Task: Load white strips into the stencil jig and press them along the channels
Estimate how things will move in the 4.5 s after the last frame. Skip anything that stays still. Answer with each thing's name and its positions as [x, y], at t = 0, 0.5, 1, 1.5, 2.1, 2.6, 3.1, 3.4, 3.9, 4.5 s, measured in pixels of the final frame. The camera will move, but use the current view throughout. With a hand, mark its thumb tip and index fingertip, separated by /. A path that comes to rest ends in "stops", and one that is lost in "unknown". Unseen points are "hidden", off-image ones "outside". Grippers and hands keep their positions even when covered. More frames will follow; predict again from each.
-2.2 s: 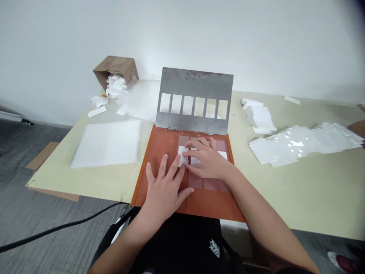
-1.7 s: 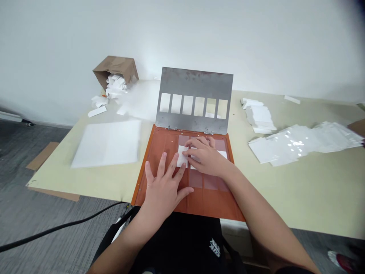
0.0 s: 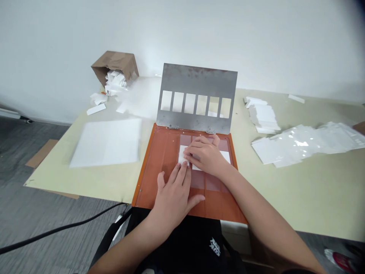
right hand: [187, 153]/[187, 158] [189, 151]/[188, 156] [189, 151]/[188, 156] [189, 149]/[186, 140] [189, 150]/[187, 154] [189, 154]/[187, 159] [190, 154]/[185, 158] stops

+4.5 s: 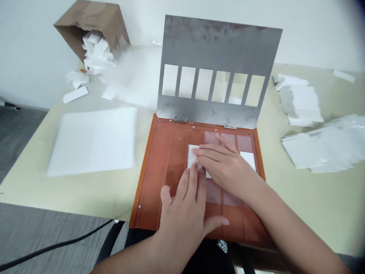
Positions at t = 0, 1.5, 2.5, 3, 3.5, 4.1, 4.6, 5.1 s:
white strip in clear film: [194, 159] [194, 159] [195, 160] [196, 162] [197, 163] [198, 165] [198, 168] [217, 193]
left hand: [226, 217]/[202, 174] [226, 218]/[202, 173] [225, 215]/[202, 173] [223, 213]/[202, 174] [220, 210]/[203, 175] [218, 211]/[202, 175] [218, 218]/[201, 181] [211, 193]/[206, 182]
right hand: [207, 160]/[193, 161] [205, 160]/[197, 163] [212, 163]/[201, 163] [208, 163]/[190, 154] [208, 166]/[188, 164] [207, 167]/[189, 164] [202, 157]/[198, 151] [214, 177]/[212, 156]

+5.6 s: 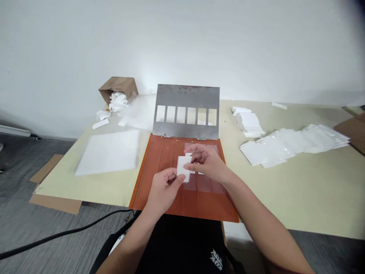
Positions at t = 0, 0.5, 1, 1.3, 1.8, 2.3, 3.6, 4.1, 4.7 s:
white strip in clear film: [184, 169] [187, 171] [212, 148] [251, 154] stops
left hand: [186, 175]/[188, 177] [189, 178]/[190, 180] [190, 177]/[187, 166] [189, 182]/[190, 176] [187, 185]/[190, 183] [193, 192]/[193, 192] [195, 189]/[191, 175] [195, 186]/[190, 169] [196, 189]/[189, 168]
right hand: [184, 169]/[185, 154] [185, 172]/[185, 159] [211, 144]/[213, 135] [248, 150]/[244, 147] [210, 148]/[208, 147] [192, 161]/[192, 162] [192, 161]/[193, 167] [192, 166]/[191, 166] [194, 164]/[193, 167]

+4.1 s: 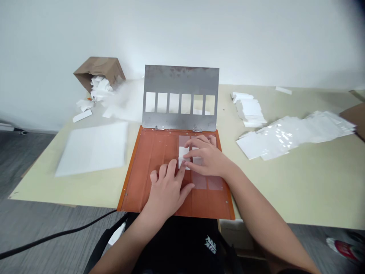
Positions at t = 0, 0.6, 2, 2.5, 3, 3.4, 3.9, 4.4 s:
left hand: [189, 183]/[184, 165] [190, 186]/[183, 164] [196, 192]/[187, 168] [202, 194]/[189, 169] [204, 193]/[190, 169] stops
right hand: [186, 162]/[185, 161] [187, 160]/[186, 162] [188, 156]/[185, 157] [188, 156]/[185, 157] [188, 153]/[182, 150] [189, 149]/[182, 142] [186, 150]/[184, 153] [185, 154]/[183, 159]

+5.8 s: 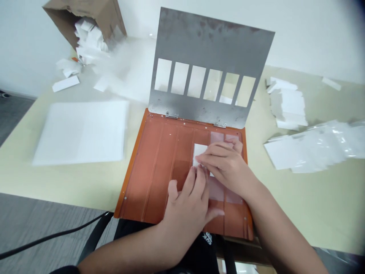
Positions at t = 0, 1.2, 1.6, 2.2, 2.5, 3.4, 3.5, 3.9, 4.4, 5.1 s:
right hand: [204, 158]/[199, 164] [209, 161]/[209, 159] [208, 161]/[207, 160] [206, 157]/[205, 154] [204, 155]/[204, 148] [212, 154]/[208, 156] [209, 153]/[208, 155] [204, 156]/[204, 161] [206, 158]/[204, 163] [207, 158]/[204, 165]

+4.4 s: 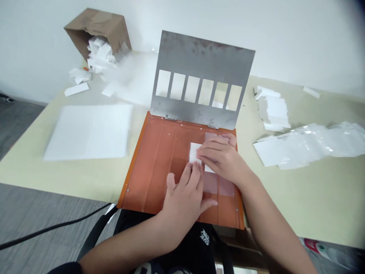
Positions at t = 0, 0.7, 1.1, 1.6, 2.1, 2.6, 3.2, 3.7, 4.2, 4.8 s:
white strip in clear film: [196, 155] [196, 155] [195, 156] [196, 156] [196, 156] [197, 156] [197, 155] [198, 157] [246, 143] [287, 154]
left hand: [216, 199]/[201, 168] [215, 196]/[201, 168] [215, 196]/[201, 167] [215, 197]/[201, 169] [215, 197]/[200, 168] [213, 196]/[201, 166] [210, 195]/[200, 166] [208, 191]/[200, 164] [211, 197]/[209, 171] [221, 210]/[217, 196]
right hand: [201, 154]/[199, 159] [202, 154]/[199, 161] [202, 154]/[199, 161] [203, 154]/[200, 162] [215, 163]/[196, 161] [220, 159]/[200, 157] [203, 148]/[199, 148] [199, 149]/[199, 147] [246, 132]/[236, 124] [228, 151]/[222, 148]

